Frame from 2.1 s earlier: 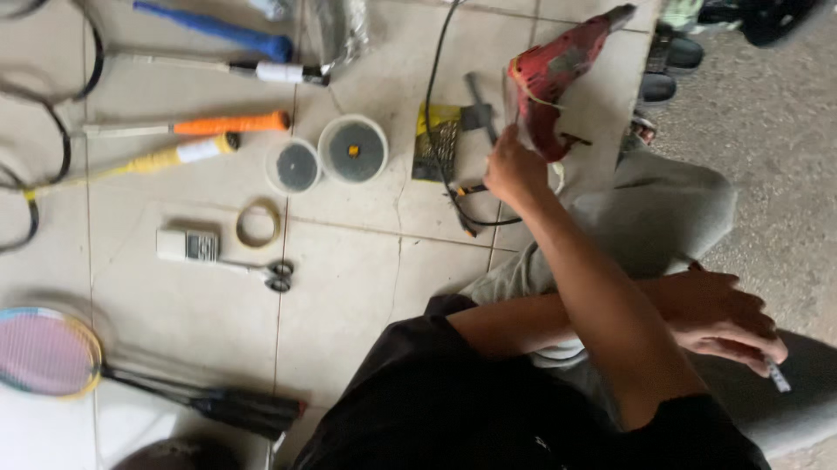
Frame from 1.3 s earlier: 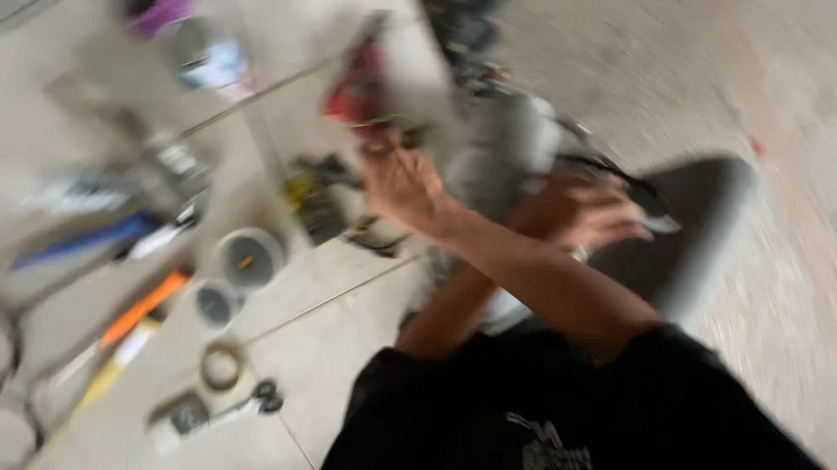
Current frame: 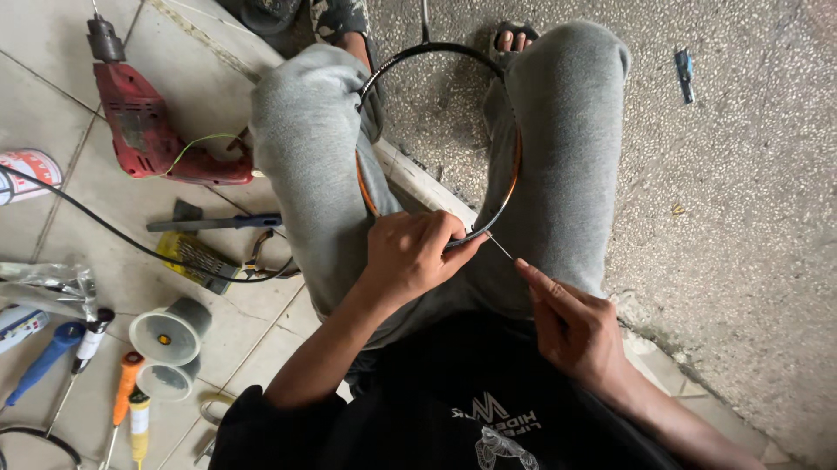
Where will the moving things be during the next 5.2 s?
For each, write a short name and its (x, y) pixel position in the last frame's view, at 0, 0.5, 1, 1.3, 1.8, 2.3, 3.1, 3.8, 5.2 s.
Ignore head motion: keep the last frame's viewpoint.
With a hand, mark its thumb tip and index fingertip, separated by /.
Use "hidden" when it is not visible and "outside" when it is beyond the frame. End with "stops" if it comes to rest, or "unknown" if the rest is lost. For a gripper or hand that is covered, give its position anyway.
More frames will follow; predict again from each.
black and orange unstrung badminton racket: (426, 47) (380, 35) (348, 39) (355, 36) (376, 67) (422, 68) (444, 46) (420, 44) (399, 74)
thin metal file: (506, 251) (493, 243) (479, 233) (478, 227) (492, 248) (502, 268) (517, 254) (491, 238) (514, 266)
left hand: (482, 234)/(455, 237) (474, 234)/(444, 235) (460, 237)/(440, 231) (465, 233)/(442, 229) (469, 253)/(444, 250) (483, 261)/(454, 263) (491, 240)/(453, 250) (473, 246)/(444, 251) (482, 306)/(445, 273)
right hand: (536, 293)/(516, 264) (517, 277)/(499, 252) (499, 266)/(477, 241) (498, 249)/(485, 224) (514, 276)/(497, 245) (523, 287)/(502, 260) (551, 294)/(534, 274) (502, 259)/(492, 245) (544, 308)/(530, 284)

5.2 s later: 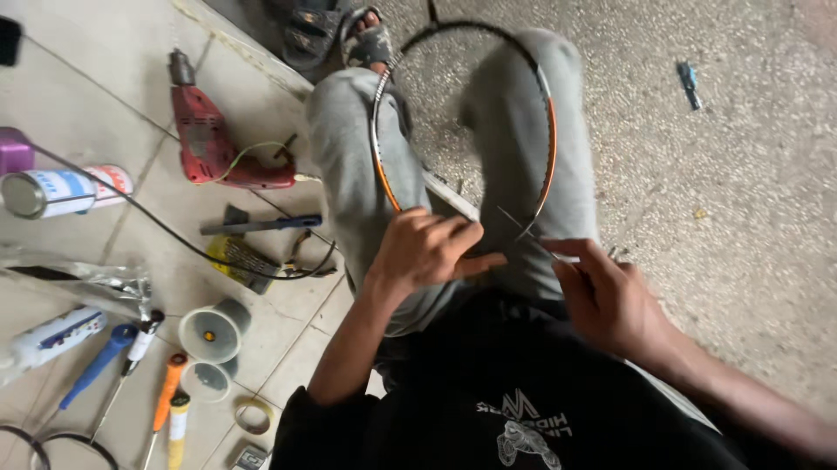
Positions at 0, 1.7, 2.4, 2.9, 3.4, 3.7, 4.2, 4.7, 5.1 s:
black and orange unstrung badminton racket: (435, 26) (426, 72) (501, 122) (481, 121) stops
thin metal file: (532, 235) (640, 183) (160, 238) (230, 257) hidden hidden hidden hidden hidden
small plastic tub of black grommets: (208, 379) (208, 379) (208, 379) (224, 376) (291, 343) (286, 320) (272, 332) (280, 316) (285, 315)
clear round plastic lid: (205, 381) (205, 381) (205, 381) (226, 370) (295, 334) (280, 310) (310, 311) (338, 313) (338, 313)
left hand: (505, 265)/(470, 240) (498, 228)/(473, 213) (456, 195)/(437, 172) (219, 383)/(209, 401) (290, 341)/(271, 347) (282, 323)/(261, 326) (290, 344)/(256, 336) (268, 344)/(250, 338) (240, 392)/(229, 390)
right hand: (564, 272)/(549, 250) (641, 253)/(643, 246) (222, 261)/(223, 254) (259, 265)/(249, 252) (278, 351)/(257, 340) (273, 316)/(262, 316) (272, 342)/(276, 332) (280, 313)/(286, 305) (238, 365)/(239, 363)

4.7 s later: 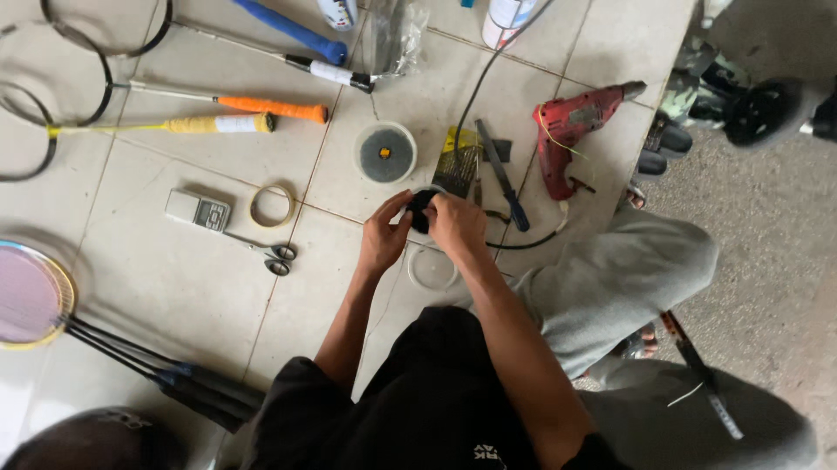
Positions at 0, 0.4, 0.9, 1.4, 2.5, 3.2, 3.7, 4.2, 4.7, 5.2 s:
black and orange unstrung badminton racket: (691, 359) (691, 359) (691, 359) (717, 339) (729, 342) (728, 343) (717, 337) stops
left hand: (410, 213)/(412, 194) (396, 215)/(395, 204) (707, 392)/(720, 364) (745, 435)/(775, 438) (754, 437)/(778, 443) (752, 439)/(776, 441) (739, 431)/(763, 435) (748, 432)/(766, 435) (745, 428)/(759, 432) (740, 427)/(756, 433)
right hand: (428, 210)/(436, 213) (473, 224)/(474, 224) outside (724, 441)/(729, 443) (789, 469)/outside outside (732, 442)/(741, 434) (725, 437)/(732, 434) (729, 434)/(732, 434) (735, 436)/(740, 434)

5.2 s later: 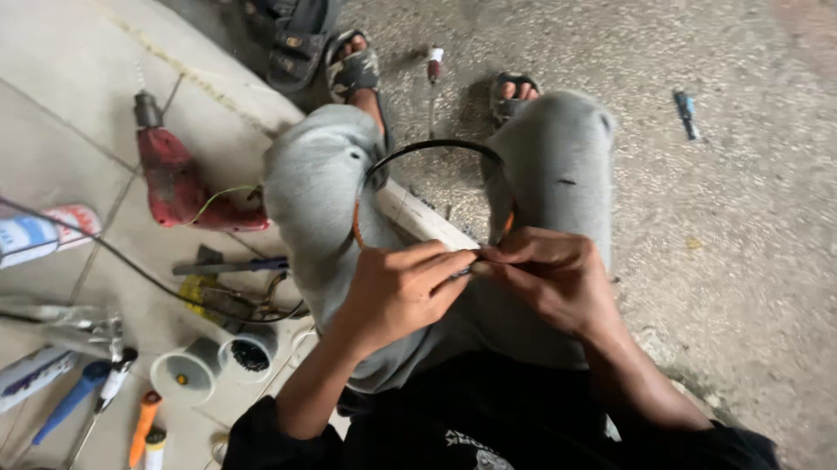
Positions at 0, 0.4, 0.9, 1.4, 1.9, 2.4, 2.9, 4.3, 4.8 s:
black and orange unstrung badminton racket: (432, 142) (443, 147) (457, 153) (445, 155) (445, 152) (441, 147) (437, 139) (442, 129) (443, 130)
left hand: (468, 266)/(477, 258) (488, 273)/(491, 245) (470, 277)/(461, 263) (460, 291)/(464, 264) (462, 293)/(465, 268) (463, 295)/(471, 278) (460, 297)/(467, 285) (458, 321)/(438, 314) (461, 318)/(441, 313)
right hand: (482, 269)/(484, 259) (564, 189)/(572, 170) (564, 258)/(568, 256) (489, 299)/(498, 294) (471, 302)/(480, 296) (471, 303)/(474, 286) (471, 295)/(472, 291) (467, 314)/(478, 299) (470, 315)/(480, 300)

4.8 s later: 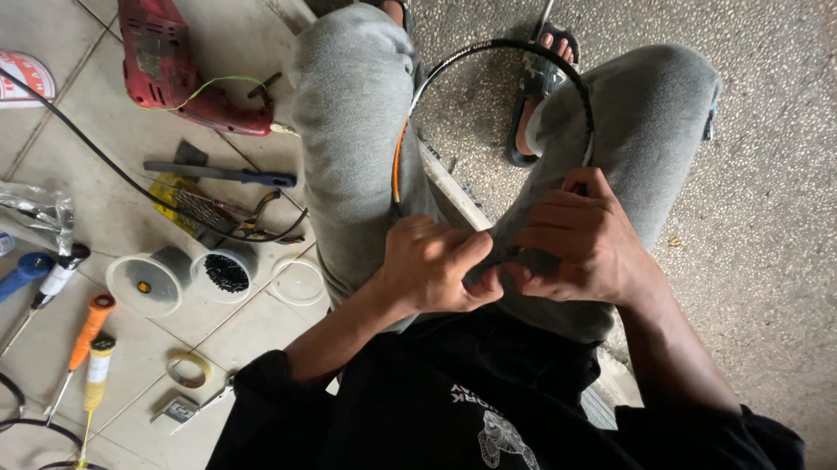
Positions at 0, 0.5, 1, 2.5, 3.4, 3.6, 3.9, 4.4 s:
black and orange unstrung badminton racket: (530, 46) (526, 47) (525, 46) (522, 47) (526, 53) (526, 55) (545, 81) (572, 107)
left hand: (496, 266)/(475, 258) (485, 273)/(471, 253) (485, 270)/(469, 253) (482, 271)/(477, 255) (502, 274)/(469, 251) (496, 261)/(462, 230) (469, 178)/(443, 171) outside
right hand: (506, 264)/(519, 252) (504, 270)/(514, 250) (499, 270)/(513, 250) (495, 274)/(515, 253) (500, 268)/(510, 246) (509, 260)/(513, 237) (563, 198)/(570, 153) outside

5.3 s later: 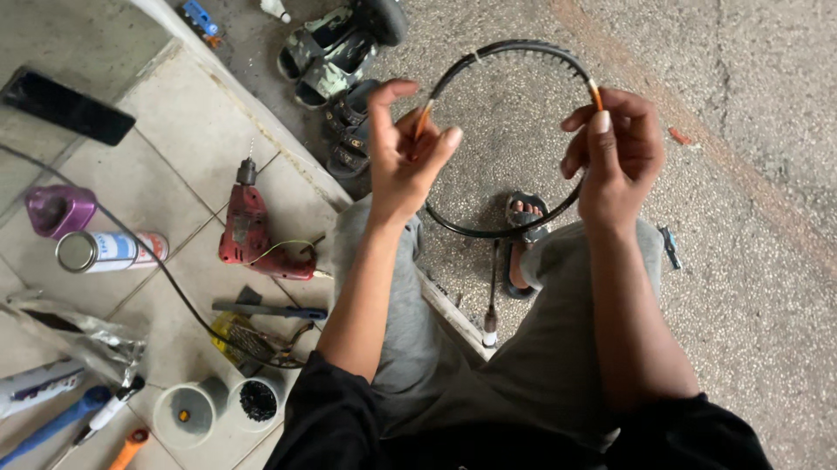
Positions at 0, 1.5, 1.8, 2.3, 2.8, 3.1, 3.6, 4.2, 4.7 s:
black and orange unstrung badminton racket: (497, 235) (455, 263) (405, 309) (448, 290) (512, 290) (506, 295) (503, 305) (499, 309) (487, 318)
left hand: (457, 134)/(422, 97) (345, 238)/(314, 236) (316, 255)/(309, 236) (416, 267)/(416, 248) (500, 303)/(497, 286) (485, 314)/(484, 292) (476, 320)/(480, 318) (483, 313)/(485, 312) (481, 307)/(480, 305)
right hand: (604, 114)/(599, 104) (529, 169)/(515, 146) (464, 187)/(462, 187) (529, 229)/(536, 221) (568, 291)/(570, 275) (569, 291)/(570, 279) (565, 298)/(560, 289) (512, 338)/(526, 300) (499, 326)/(493, 321)

